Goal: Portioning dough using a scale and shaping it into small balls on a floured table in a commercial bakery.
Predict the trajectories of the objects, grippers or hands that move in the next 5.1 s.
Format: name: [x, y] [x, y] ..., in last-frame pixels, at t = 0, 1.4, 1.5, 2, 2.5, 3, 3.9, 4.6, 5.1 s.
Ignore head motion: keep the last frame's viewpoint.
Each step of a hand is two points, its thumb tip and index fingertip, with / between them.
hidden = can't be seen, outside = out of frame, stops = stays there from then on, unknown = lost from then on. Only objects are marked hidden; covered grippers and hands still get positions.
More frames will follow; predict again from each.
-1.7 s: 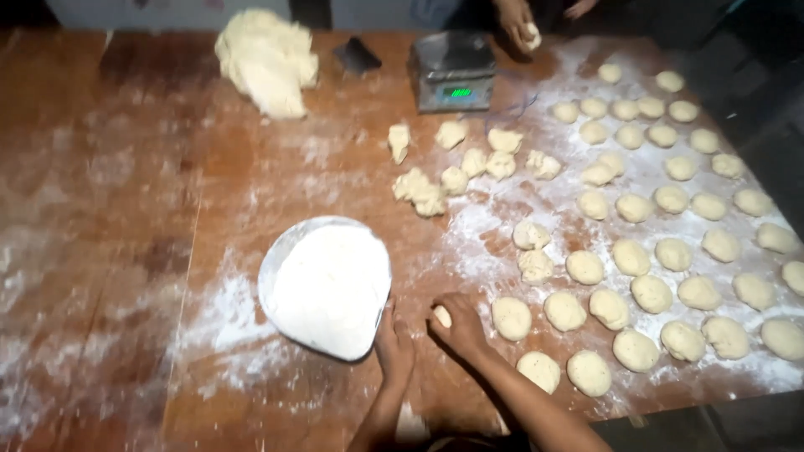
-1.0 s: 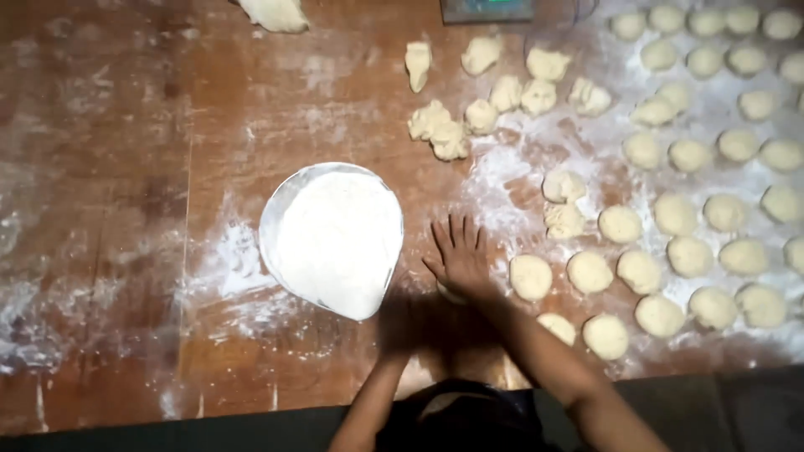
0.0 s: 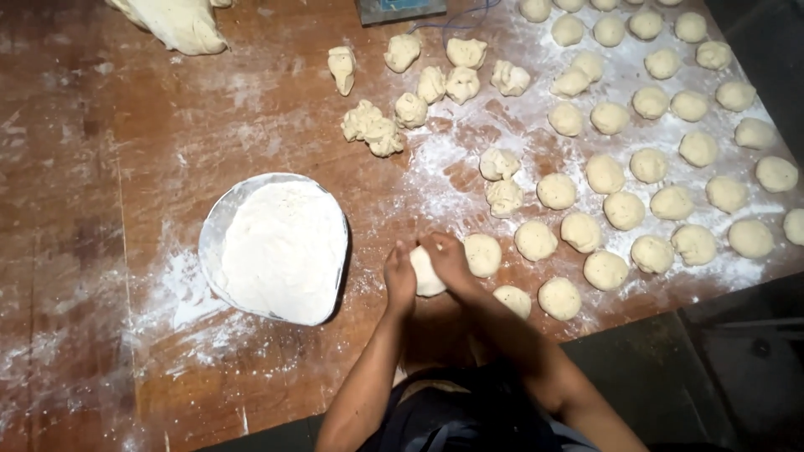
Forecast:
dough ball: [427, 270] [467, 218] stops
dough ball: [504, 196] [436, 254] [428, 256] [436, 276] [442, 271] [416, 263] [405, 256] [424, 264] [408, 261]
left hand: [397, 240]/[415, 248] [409, 247]/[416, 235] [402, 249]/[420, 246] [396, 247]/[426, 249] [431, 277]/[430, 244] [380, 240]/[396, 240] [374, 231]/[390, 230] [396, 235]/[410, 230] [385, 244]/[425, 215]
right hand: [426, 231]/[424, 241] [445, 256]/[442, 229] [456, 244]/[442, 236] [450, 264]/[438, 242] [452, 243]/[450, 255] [405, 272]/[411, 237] [438, 227]/[436, 210] [415, 260]/[423, 249] [383, 283]/[393, 220]

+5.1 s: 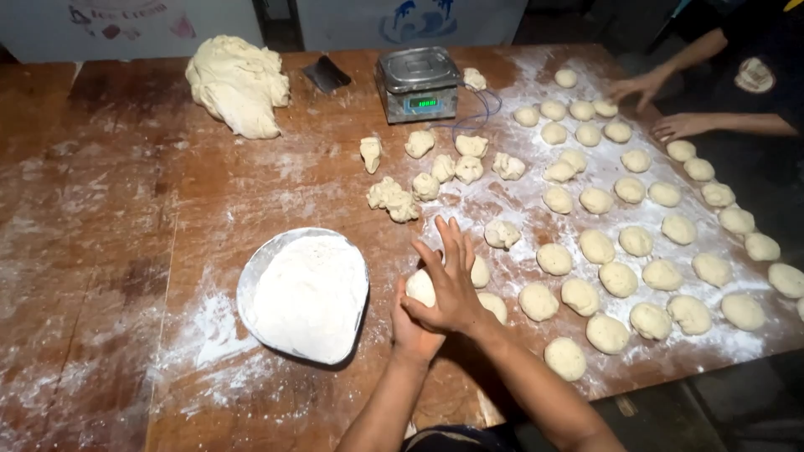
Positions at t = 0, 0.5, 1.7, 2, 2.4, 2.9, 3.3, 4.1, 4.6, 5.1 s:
dough ball: [423, 289] [409, 286] [443, 287] [432, 304] [445, 299] [459, 290] [453, 291] [456, 291] [451, 298] [426, 290]
left hand: [403, 276]/[438, 253] [392, 251]/[418, 225] [423, 276]/[440, 252] [403, 269]/[436, 243] [430, 265]/[458, 242] [462, 261]/[481, 247] [435, 255]/[456, 240] [427, 259]/[453, 242] [424, 264]/[449, 243] [395, 291]/[407, 276]
right hand: [402, 304]/[414, 248] [397, 314]/[402, 290] [418, 297]/[434, 262] [419, 322]/[434, 283] [433, 317]/[449, 276] [452, 306]/[471, 270] [443, 300]/[450, 265] [436, 297]/[443, 258] [428, 312]/[438, 266] [410, 307]/[423, 274]

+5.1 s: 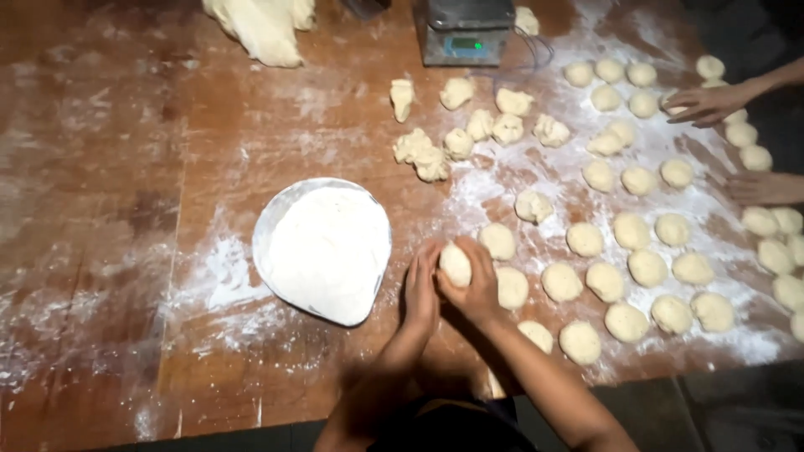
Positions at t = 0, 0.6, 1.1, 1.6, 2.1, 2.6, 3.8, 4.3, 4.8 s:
dough ball: [455, 265] [445, 290] [438, 307] [440, 316] [434, 287] [443, 302] [565, 310] [628, 364] [631, 358]
left hand: [421, 263]/[433, 247] [408, 340]/[401, 324] [429, 388]/[428, 369] [408, 316]/[405, 295] [424, 289]/[418, 277] [424, 281]/[430, 290] [436, 290]/[437, 284] [406, 306]/[408, 298] [406, 305]/[409, 300]
right hand: [437, 283]/[455, 250] [416, 273]/[418, 237] [416, 280]/[418, 240] [420, 288]/[431, 270] [456, 259]/[437, 269] [450, 280]/[445, 282] [578, 316]/[574, 301] [637, 361]/[635, 359] [642, 358]/[655, 365]

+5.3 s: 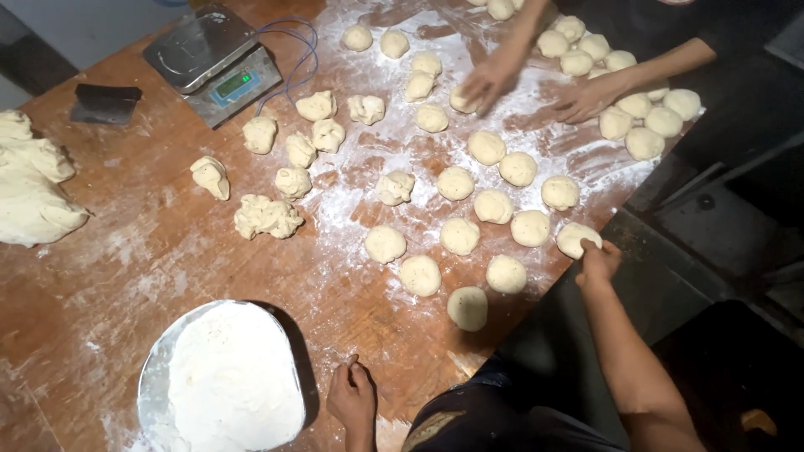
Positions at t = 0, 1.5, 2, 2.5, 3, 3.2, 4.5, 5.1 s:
dough ball: [578, 240] [570, 231] [570, 229] [563, 224] [556, 140] [556, 140] hidden hidden
dough ball: [418, 87] [418, 87] [418, 87] [418, 87] [418, 87] [418, 87] [355, 326] [383, 288]
left hand: [354, 364]/[354, 355] [355, 359]/[355, 351] [357, 362]/[358, 354] [355, 364]/[355, 355] [356, 355]/[355, 348] [360, 360]/[358, 352] [317, 351]/[332, 329] [336, 333]/[341, 310]
right hand: [583, 236]/[598, 236] [561, 241]/[593, 225] [560, 242]/[592, 225] [575, 211]/[580, 209] [593, 135]/[600, 133] [552, 108]/[566, 100] [366, 360]/[341, 313] [359, 284]/[370, 294]

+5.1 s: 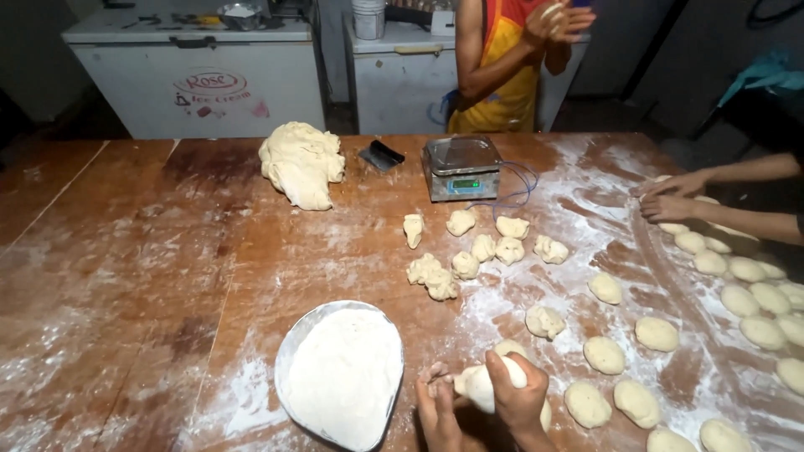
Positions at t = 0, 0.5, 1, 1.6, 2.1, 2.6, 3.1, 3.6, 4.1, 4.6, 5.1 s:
dough ball: [487, 383] [447, 406] [457, 398] [458, 406] [473, 399] [487, 376] [451, 379] [453, 385] [467, 372] [464, 355] [473, 361]
left hand: [443, 383]/[452, 370] [410, 380]/[431, 377] [428, 385]/[442, 385] [425, 369]/[447, 371] [440, 352]/[467, 357] [471, 381]/[475, 362] [420, 352]/[440, 355] [433, 344]/[459, 325] [445, 344]/[463, 320] [440, 338]/[459, 314] [446, 351]/[468, 337]
right hand: [488, 358]/[489, 373] [465, 375]/[461, 374] [464, 402]/[461, 379] [457, 384]/[466, 380] [459, 390]/[461, 378] [481, 358]/[487, 368] [442, 380]/[463, 353] [442, 410]/[446, 388] [448, 371]/[456, 339] [453, 373]/[466, 334] [450, 382]/[461, 329]

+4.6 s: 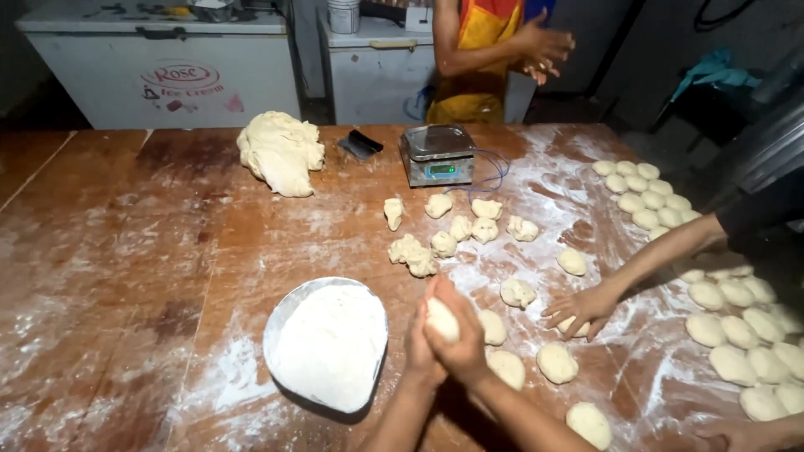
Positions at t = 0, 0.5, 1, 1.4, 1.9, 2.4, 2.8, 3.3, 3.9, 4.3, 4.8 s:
dough ball: [441, 320] [449, 326] [445, 329] [440, 336] [435, 335] [448, 329] [453, 327] [437, 348] [421, 354] [444, 341] [426, 358]
left hand: [419, 303]/[436, 282] [425, 317]/[445, 305] [415, 318]/[440, 304] [430, 313]/[439, 288] [428, 322]/[438, 293] [419, 321]/[448, 304] [434, 323]/[453, 312] [419, 319]/[432, 317] [392, 317]/[409, 325] [409, 323]/[433, 318] [396, 322]/[415, 341]
right hand: [431, 333]/[443, 297] [429, 341]/[438, 293] [427, 343]/[433, 294] [431, 345]/[447, 289] [421, 353]/[443, 287] [429, 348]/[432, 297] [438, 353]/[438, 306] [421, 346]/[420, 329] [411, 356]/[415, 336] [426, 343]/[429, 325] [410, 366]/[426, 332]

